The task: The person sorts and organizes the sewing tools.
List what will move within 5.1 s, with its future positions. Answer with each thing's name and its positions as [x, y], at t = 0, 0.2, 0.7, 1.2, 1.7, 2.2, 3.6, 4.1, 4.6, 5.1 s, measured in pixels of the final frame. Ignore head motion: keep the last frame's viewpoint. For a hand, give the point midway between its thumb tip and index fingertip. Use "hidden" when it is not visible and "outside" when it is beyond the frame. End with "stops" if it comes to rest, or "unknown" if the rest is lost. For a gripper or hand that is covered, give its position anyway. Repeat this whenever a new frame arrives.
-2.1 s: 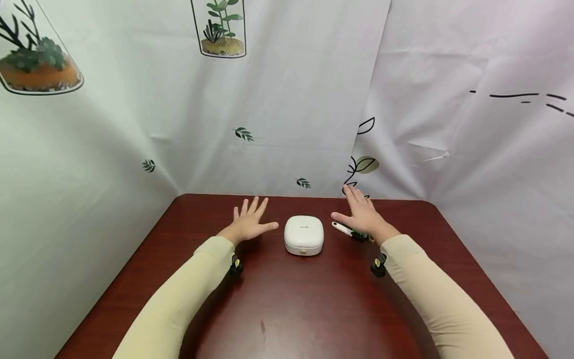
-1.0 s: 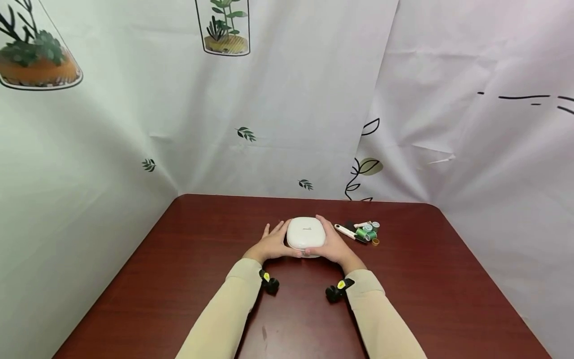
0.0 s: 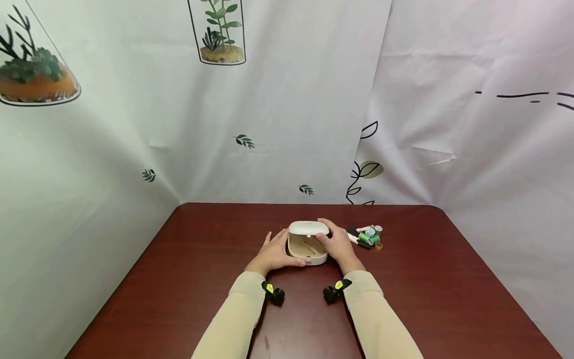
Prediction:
left hand: [295, 246] [294, 247] [295, 248] [296, 248] [297, 248] [298, 248] [297, 250] [294, 244] [293, 238] [306, 250]
right hand: [314, 227] [317, 224] [321, 218] [319, 218] [323, 217] [323, 220] [309, 249] stops

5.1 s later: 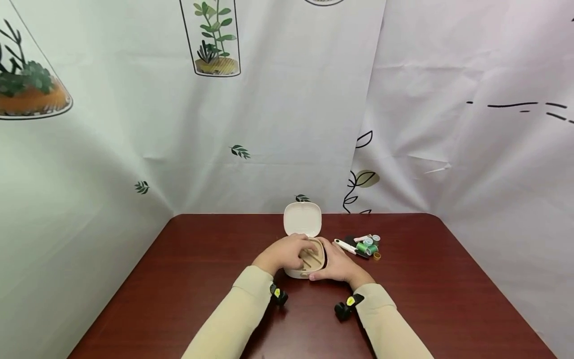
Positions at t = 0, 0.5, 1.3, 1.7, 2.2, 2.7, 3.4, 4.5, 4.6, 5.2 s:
tan divided tray: [308, 255] [308, 256] [283, 247] [267, 239] [264, 240] [265, 239] [266, 234] stops
left hand: [304, 261] [307, 263] [283, 249] [264, 246] [261, 247] [266, 247] [268, 238] [289, 253] [290, 256] [291, 257]
right hand: [307, 260] [308, 259] [307, 260] [307, 260] [308, 260] [308, 260] [307, 260] [307, 261] [307, 261] [326, 241]

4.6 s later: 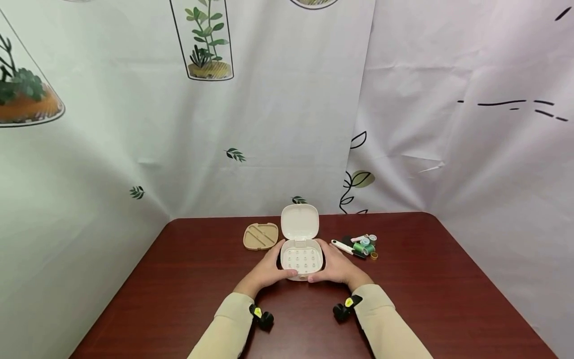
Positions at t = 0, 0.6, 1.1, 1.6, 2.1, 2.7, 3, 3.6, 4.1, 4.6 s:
light blue thread spool: [364, 242] [364, 242] [364, 242] [365, 242] [365, 241] [345, 237] [328, 238] [303, 241] [293, 247] [291, 249]
right hand: [304, 262] [323, 242] [365, 237] [362, 242] [363, 241] [344, 236] [326, 236] [296, 243] [287, 248] [286, 250]

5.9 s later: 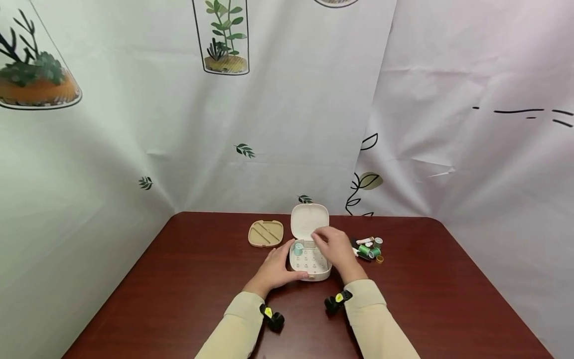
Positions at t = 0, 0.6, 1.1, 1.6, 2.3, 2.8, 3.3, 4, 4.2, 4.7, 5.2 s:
light green thread spool: [364, 249] [364, 249] [365, 249] [365, 249] [362, 245] [352, 238] [325, 239] [309, 247] stops
right hand: [310, 237] [366, 236] [361, 247] [358, 250] [359, 246] [350, 240] [324, 241] [306, 249] stops

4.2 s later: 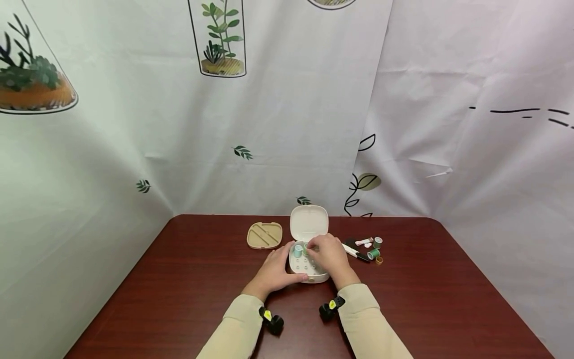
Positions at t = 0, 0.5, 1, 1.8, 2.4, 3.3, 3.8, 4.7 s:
right hand: [303, 253] [301, 255] [302, 254] [294, 255] [294, 254] [295, 255] [296, 256] [295, 244]

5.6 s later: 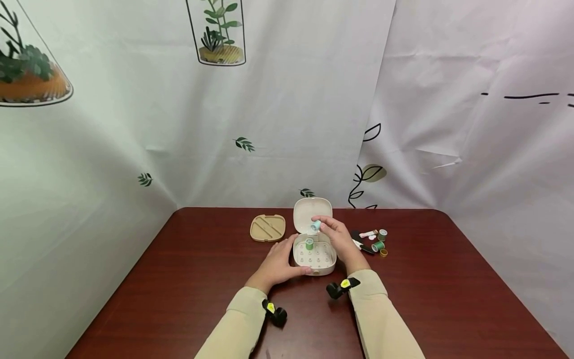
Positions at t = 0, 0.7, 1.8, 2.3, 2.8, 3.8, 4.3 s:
light blue thread spool: [316, 225] [316, 225] [318, 225] [315, 227] [307, 232] [302, 242] [302, 243]
right hand: [312, 223] [313, 222] [313, 222] [313, 226] [302, 230] [296, 245] [297, 245]

